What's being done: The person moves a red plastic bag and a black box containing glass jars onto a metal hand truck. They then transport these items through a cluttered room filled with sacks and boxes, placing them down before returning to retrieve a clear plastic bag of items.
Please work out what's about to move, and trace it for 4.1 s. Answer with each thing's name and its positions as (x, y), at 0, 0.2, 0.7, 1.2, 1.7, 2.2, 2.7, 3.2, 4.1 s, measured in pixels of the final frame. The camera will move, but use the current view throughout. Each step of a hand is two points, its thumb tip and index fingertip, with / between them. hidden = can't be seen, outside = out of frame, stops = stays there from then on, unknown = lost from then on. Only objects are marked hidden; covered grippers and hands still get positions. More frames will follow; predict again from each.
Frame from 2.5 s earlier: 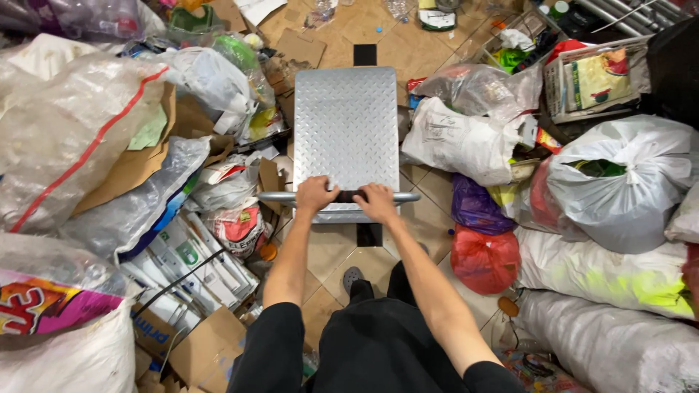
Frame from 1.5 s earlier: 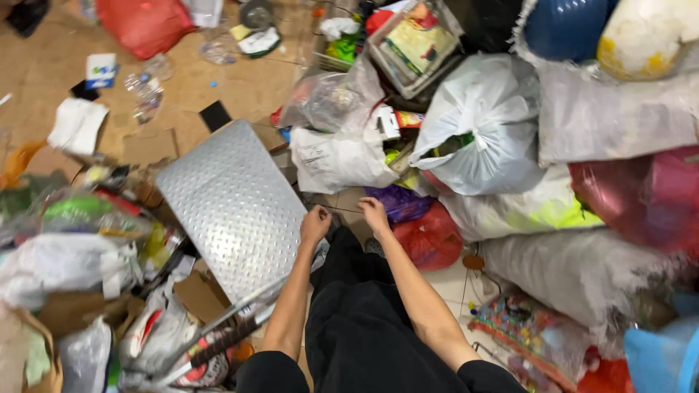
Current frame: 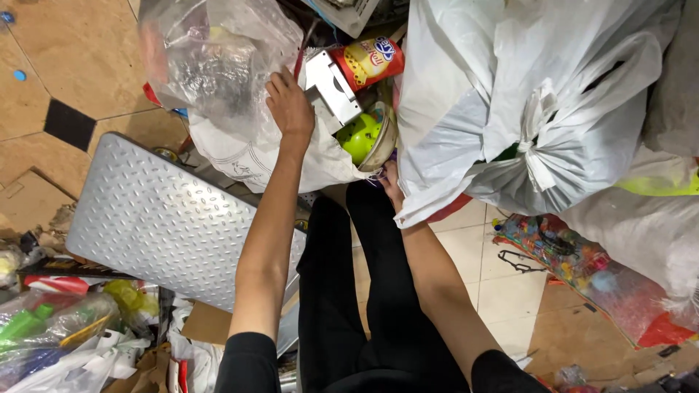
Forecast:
clear plastic bag with red printed side: (218, 57) (223, 60) (221, 75) (226, 124) (213, 140) (210, 129) (219, 113) (226, 118) (195, 262)
white woven sack of scrap items: (293, 144) (296, 144) (305, 155) (320, 194) (309, 201) (311, 181) (289, 180) (283, 186) (298, 170)
left hand: (304, 103)/(282, 68) (300, 97)/(296, 81) (282, 141)/(284, 129) (261, 212)/(264, 199) (240, 232)/(240, 219) (256, 205)/(257, 199) (265, 178)/(266, 169) (236, 184)/(235, 175) outside/(96, 383)
right hand: (388, 161)/(385, 156) (388, 164)/(385, 161) (385, 180)/(382, 181) (374, 230)/(372, 230) (366, 234)/(365, 236) (363, 204)/(362, 204) (338, 200)/(343, 205) (325, 195)/(327, 195) (266, 246)/(262, 226)

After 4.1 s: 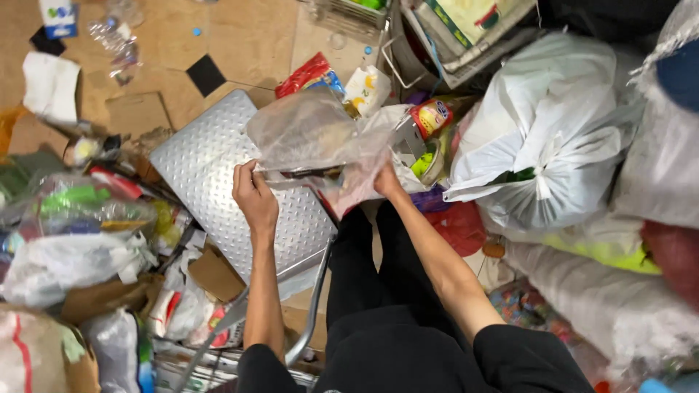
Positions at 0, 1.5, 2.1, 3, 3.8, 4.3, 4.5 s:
metal platform hand truck: (238, 188) (238, 188) (238, 188) (278, 365) outside outside outside
clear plastic bag with red printed side: (319, 144) (234, 337) (261, 334) (301, 378) outside outside outside
left hand: (255, 172)/(257, 162) (192, 367)/(194, 363) (276, 388)/(266, 365) outside outside outside outside
right hand: (363, 165)/(378, 141) (277, 325)/(278, 320) (315, 337)/(312, 326) outside/(338, 374) outside outside outside

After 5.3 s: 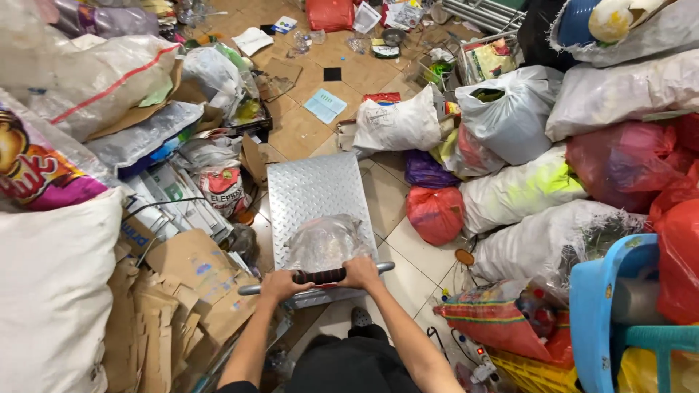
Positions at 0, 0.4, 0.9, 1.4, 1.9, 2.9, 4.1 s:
metal platform hand truck: (321, 224) (328, 240) (338, 254) (361, 259) (375, 283) outside outside
clear plastic bag with red printed side: (328, 246) (331, 260) (344, 280) (369, 289) (383, 317) outside outside
left hand: (313, 286)/(298, 280) (329, 296)/(310, 291) (352, 321)/(330, 313) (362, 335)/(340, 328) (369, 367)/(343, 360) outside outside
right hand: (337, 286)/(346, 272) (356, 298)/(363, 286) (380, 320)/(388, 306) (388, 331)/(396, 318) (393, 363)/(405, 348) outside outside

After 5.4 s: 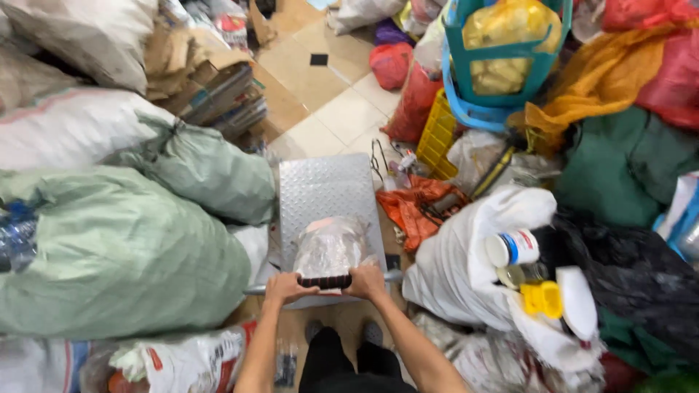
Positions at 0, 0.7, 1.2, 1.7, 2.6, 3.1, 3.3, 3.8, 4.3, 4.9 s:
metal platform hand truck: (329, 224) (325, 261) (295, 294) (307, 319) (318, 385) outside outside outside stops
clear plastic bag with red printed side: (332, 249) (320, 333) outside outside outside outside outside outside outside outside
left hand: (319, 292)/(299, 285) (324, 357)/(306, 356) outside outside outside outside outside outside outside outside
right hand: (343, 287)/(355, 276) (357, 368)/(366, 355) outside outside outside outside outside outside outside outside

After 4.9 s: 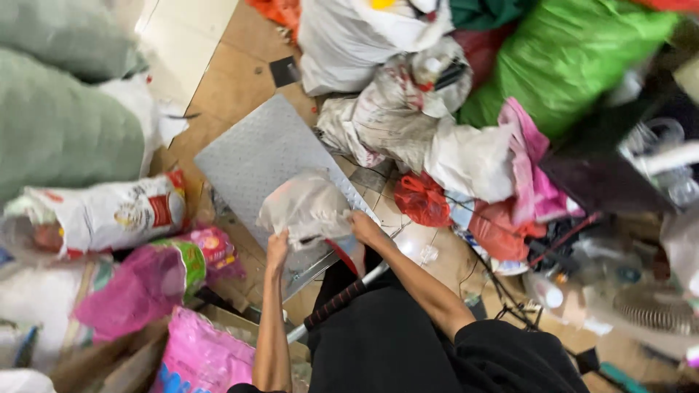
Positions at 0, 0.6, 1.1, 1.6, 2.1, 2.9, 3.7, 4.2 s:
clear plastic bag with red printed side: (309, 213) (380, 160) (496, 47) (499, 16) (508, 17) (460, 4) outside outside
left hand: (285, 228)/(292, 231) (311, 131)/(317, 141) (414, 11)/(412, 33) outside/(422, 19) (469, 38)/(460, 48) (435, 31)/(424, 17) (461, 59)/(433, 42) (457, 43)/(432, 20)
right hand: (350, 220)/(350, 220) (413, 139)/(408, 147) (517, 42)/(501, 45) outside (520, 10)/(515, 18) (481, 31)/(490, 17) (475, 53)/(489, 33) (473, 55)/(489, 35)

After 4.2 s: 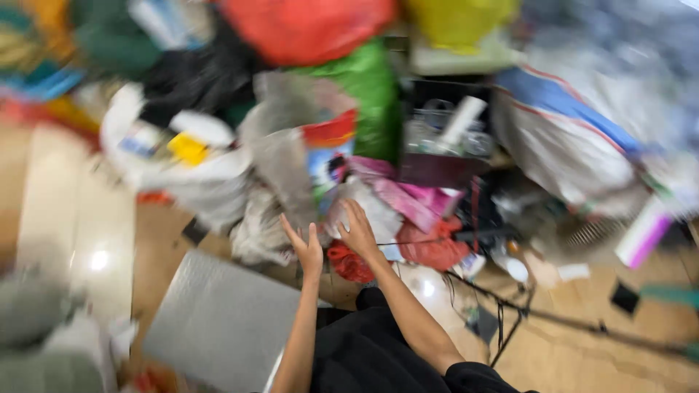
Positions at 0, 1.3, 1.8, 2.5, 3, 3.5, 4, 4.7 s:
metal platform hand truck: (224, 327) (196, 331) (171, 330) (129, 275) (97, 257) (66, 237) (45, 201) (36, 167)
left hand: (312, 224)/(281, 214) (260, 376)/(257, 370) (242, 351)/(233, 339) (180, 318)/(158, 295) (168, 282)/(158, 279) (135, 254)/(116, 238) (106, 227)/(79, 214) (86, 197)/(63, 184)
right hand: (337, 221)/(342, 199) (296, 326)/(294, 323) (262, 339)/(232, 321) (198, 307)/(180, 288) (178, 267)/(181, 256) (146, 253)/(137, 244) (105, 213)/(72, 201) (88, 186)/(59, 174)

